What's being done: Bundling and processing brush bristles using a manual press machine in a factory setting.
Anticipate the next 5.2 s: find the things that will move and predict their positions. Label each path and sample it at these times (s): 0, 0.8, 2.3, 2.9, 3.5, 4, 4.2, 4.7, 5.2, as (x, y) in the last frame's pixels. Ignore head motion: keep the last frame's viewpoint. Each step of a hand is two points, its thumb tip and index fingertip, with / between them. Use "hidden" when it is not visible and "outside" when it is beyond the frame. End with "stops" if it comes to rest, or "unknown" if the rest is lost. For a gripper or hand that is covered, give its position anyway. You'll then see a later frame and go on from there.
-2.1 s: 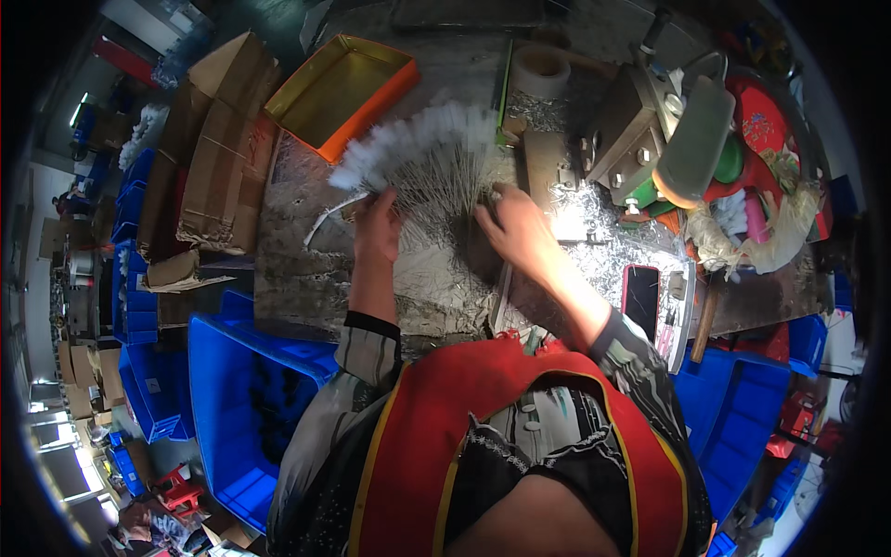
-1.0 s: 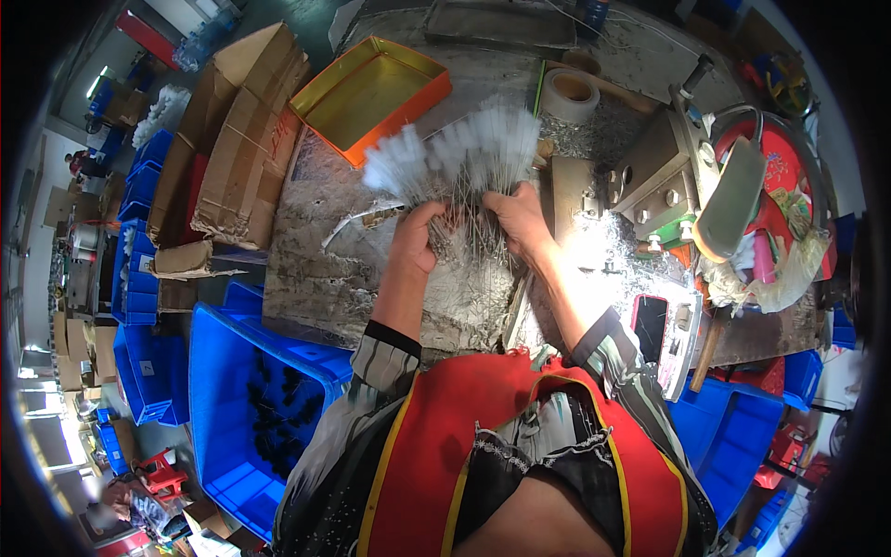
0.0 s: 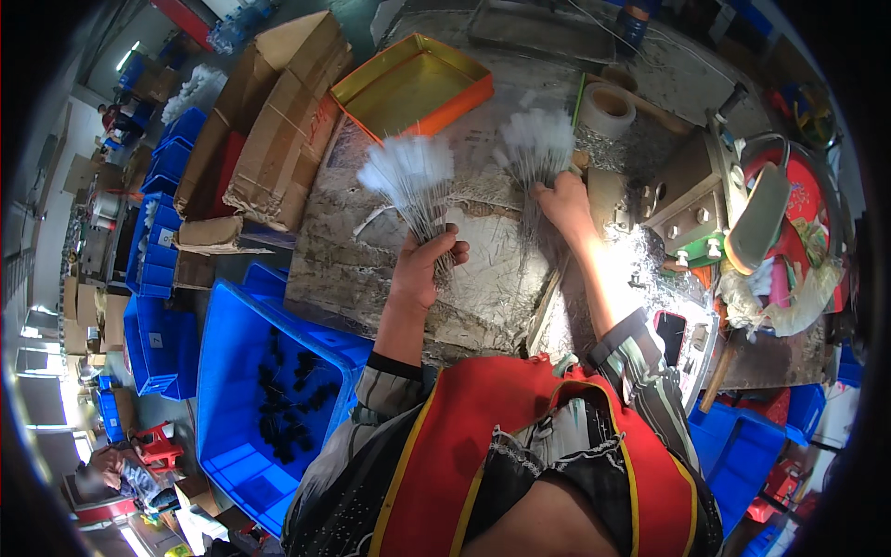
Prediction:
bundle of white-bristled wire brushes: (418, 195) (450, 248) (465, 237) (418, 277) (447, 291) (468, 266) (475, 239) (545, 240) (566, 248)
bundle of white-bristled wire brushes: (535, 164) (545, 149) stops
left hand: (448, 236)/(442, 215) (483, 261)/(472, 234) (451, 293)/(442, 287) (452, 288)/(442, 255) (484, 225)/(489, 216) (514, 197)/(522, 190) (481, 194)/(491, 186) (546, 217)/(552, 208) (566, 220)/(575, 212)
right hand: (538, 186)/(556, 183) (453, 221)/(458, 147) (452, 316)/(452, 290) (452, 286)/(454, 268) (410, 243)/(420, 162) (458, 219)/(484, 209) (494, 244)/(521, 230) (662, 312)/(670, 288) (759, 290)/(757, 289)

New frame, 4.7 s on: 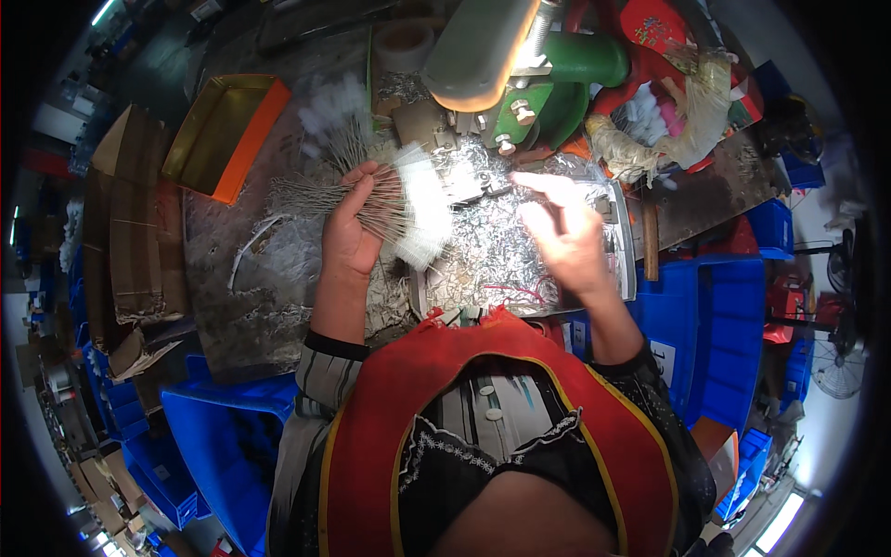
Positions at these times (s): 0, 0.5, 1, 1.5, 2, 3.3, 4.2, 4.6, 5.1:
bundle of white-bristled wire brushes: (379, 202) (401, 198) (406, 185) (404, 183) (405, 180) (406, 184) (409, 183) stops
cloth-wrapped red press handwheel: (685, 125) (691, 121) (694, 93) (689, 98) stops
left hand: (367, 181)/(371, 169) (386, 172)/(394, 160) (399, 165)/(403, 147) (404, 165)/(409, 146) (406, 164)/(409, 144) (399, 152)/(393, 140) (398, 156)/(392, 139) (401, 157)/(393, 140) (405, 152)/(394, 137)
right hand: (530, 210)/(526, 180) (645, 134)/(643, 135) (685, 98)/(684, 111) (678, 116)/(676, 132) (679, 113)/(678, 133) (667, 122)/(667, 138) (668, 125)/(667, 140) (670, 128)/(668, 138) (675, 116)/(674, 134)

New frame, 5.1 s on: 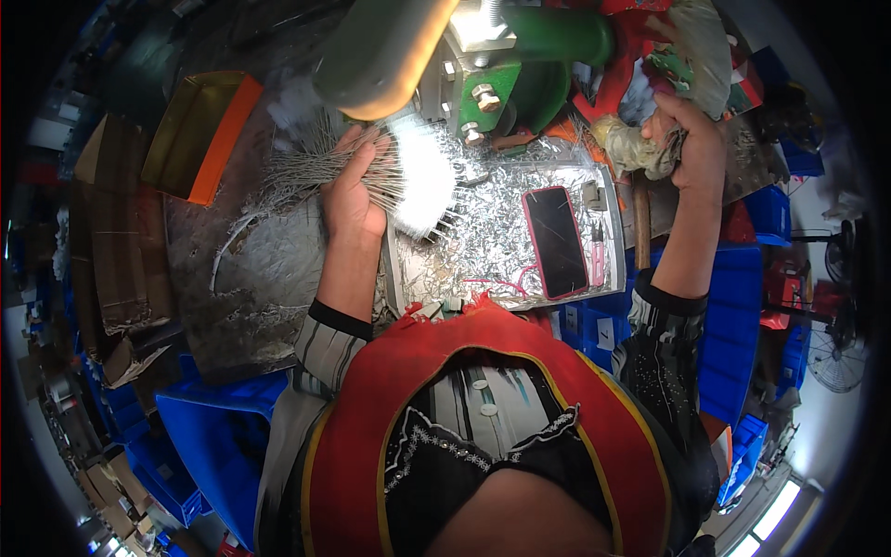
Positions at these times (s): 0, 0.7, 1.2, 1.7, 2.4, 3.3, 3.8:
left hand: (372, 146)/(362, 130) (369, 142)/(355, 125) (368, 136)/(352, 124) (370, 133)/(351, 123) (370, 149)/(376, 145) (367, 144)/(371, 140) (365, 143)/(366, 137)
right hand: (664, 97)/(664, 116) (644, 115)/(643, 125) (664, 100)/(665, 114) (668, 90)/(672, 111) (657, 103)/(660, 122) (657, 101)/(656, 117) (649, 110)/(647, 121)

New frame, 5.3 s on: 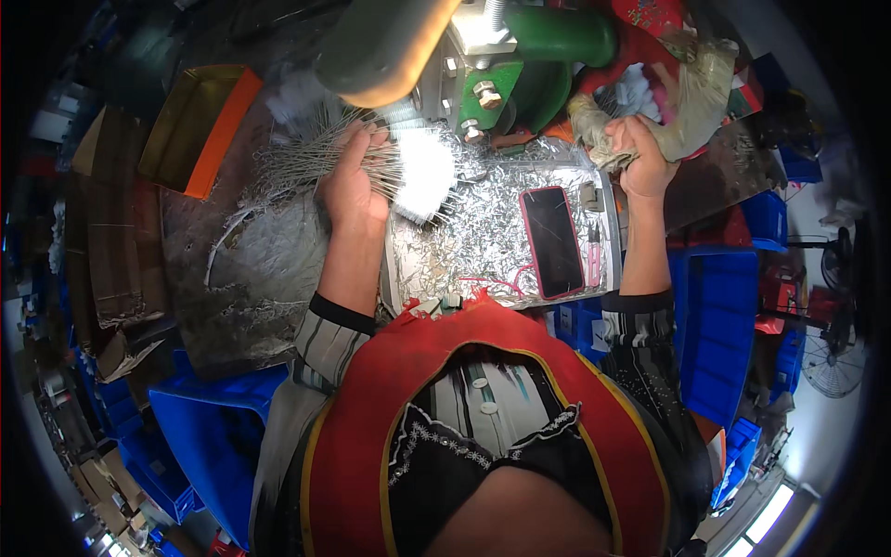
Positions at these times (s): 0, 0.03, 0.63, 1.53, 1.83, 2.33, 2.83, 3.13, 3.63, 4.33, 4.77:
cloth-wrapped red press handwheel: (677, 106) (677, 104) (682, 82) (677, 86) (676, 88) (674, 92) (682, 83) (675, 95) (677, 87) (681, 111) (676, 89)
left hand: (363, 135)/(360, 125) (364, 134)/(361, 124) (370, 123)/(362, 114) (366, 147)/(369, 140) (362, 143)/(360, 138) (368, 138)/(362, 135) (363, 138)/(355, 135) (361, 137)/(355, 135) (364, 142)/(363, 133) stops
right hand: (639, 114)/(637, 129) (642, 114)/(641, 130) (668, 97)/(667, 117) (655, 101)/(662, 127) (653, 106)/(653, 121) (648, 111)/(647, 121) (667, 93)/(667, 114) (644, 112)/(643, 119) (656, 105)/(656, 121) (639, 121)/(636, 124) (656, 105)/(655, 119)

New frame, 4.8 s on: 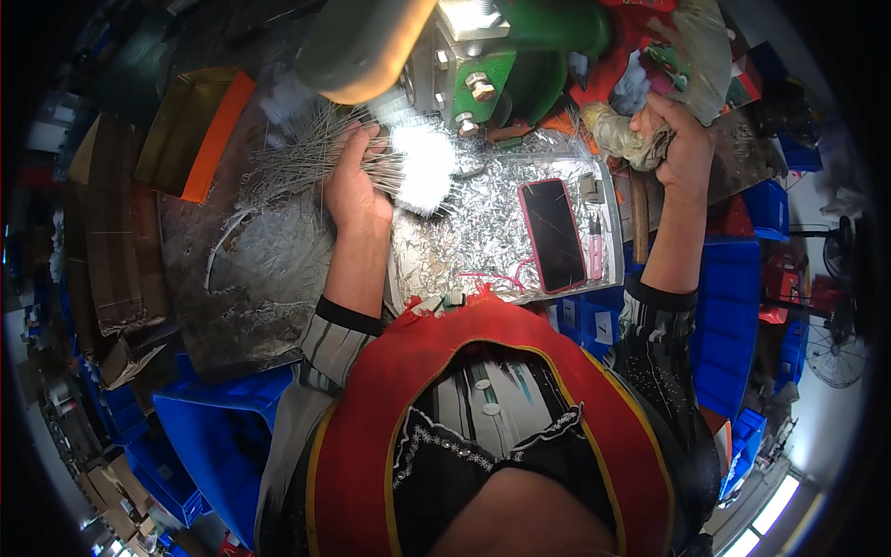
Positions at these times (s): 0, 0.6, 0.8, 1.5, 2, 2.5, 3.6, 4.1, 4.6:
cloth-wrapped red press handwheel: (675, 78) (670, 82) (677, 99) (674, 87) (677, 80) (675, 74) (674, 81) (682, 101) (677, 78)
right hand: (656, 95)/(655, 109) (643, 97)/(642, 110) (639, 103)/(637, 112) (645, 101)/(643, 113) (652, 95)/(650, 104) (658, 88)/(656, 98) (650, 99)/(648, 110) (637, 106)/(635, 112) (656, 94)/(655, 110)

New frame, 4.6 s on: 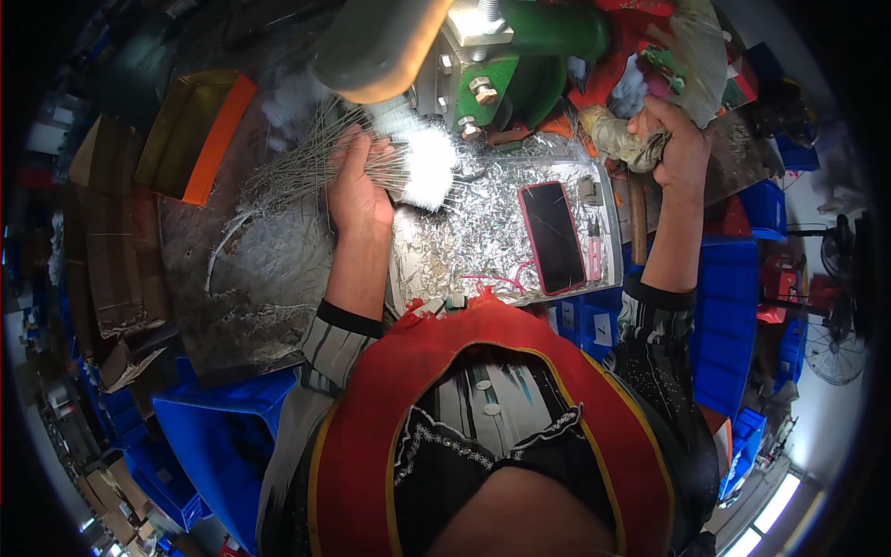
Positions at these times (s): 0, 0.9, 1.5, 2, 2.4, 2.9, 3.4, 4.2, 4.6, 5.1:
cloth-wrapped red press handwheel: (674, 81) (671, 80) (678, 103) (674, 73) (670, 84) (673, 73) (673, 101) (671, 79) stops
left hand: (363, 138)/(358, 129) (357, 146)/(354, 131) (361, 142)/(359, 127) (362, 144)/(355, 128) (356, 146)/(348, 130) (348, 148)/(339, 135) (363, 143)/(363, 133) (362, 149)/(360, 138) (361, 148)/(358, 137) (359, 149)/(353, 134)
right hand: (653, 97)/(652, 113) (651, 99)/(649, 112) (636, 110)/(635, 120) (660, 90)/(655, 102) (645, 102)/(644, 116) (659, 92)/(661, 111) (625, 111)/(623, 128) (654, 97)/(652, 112) stops

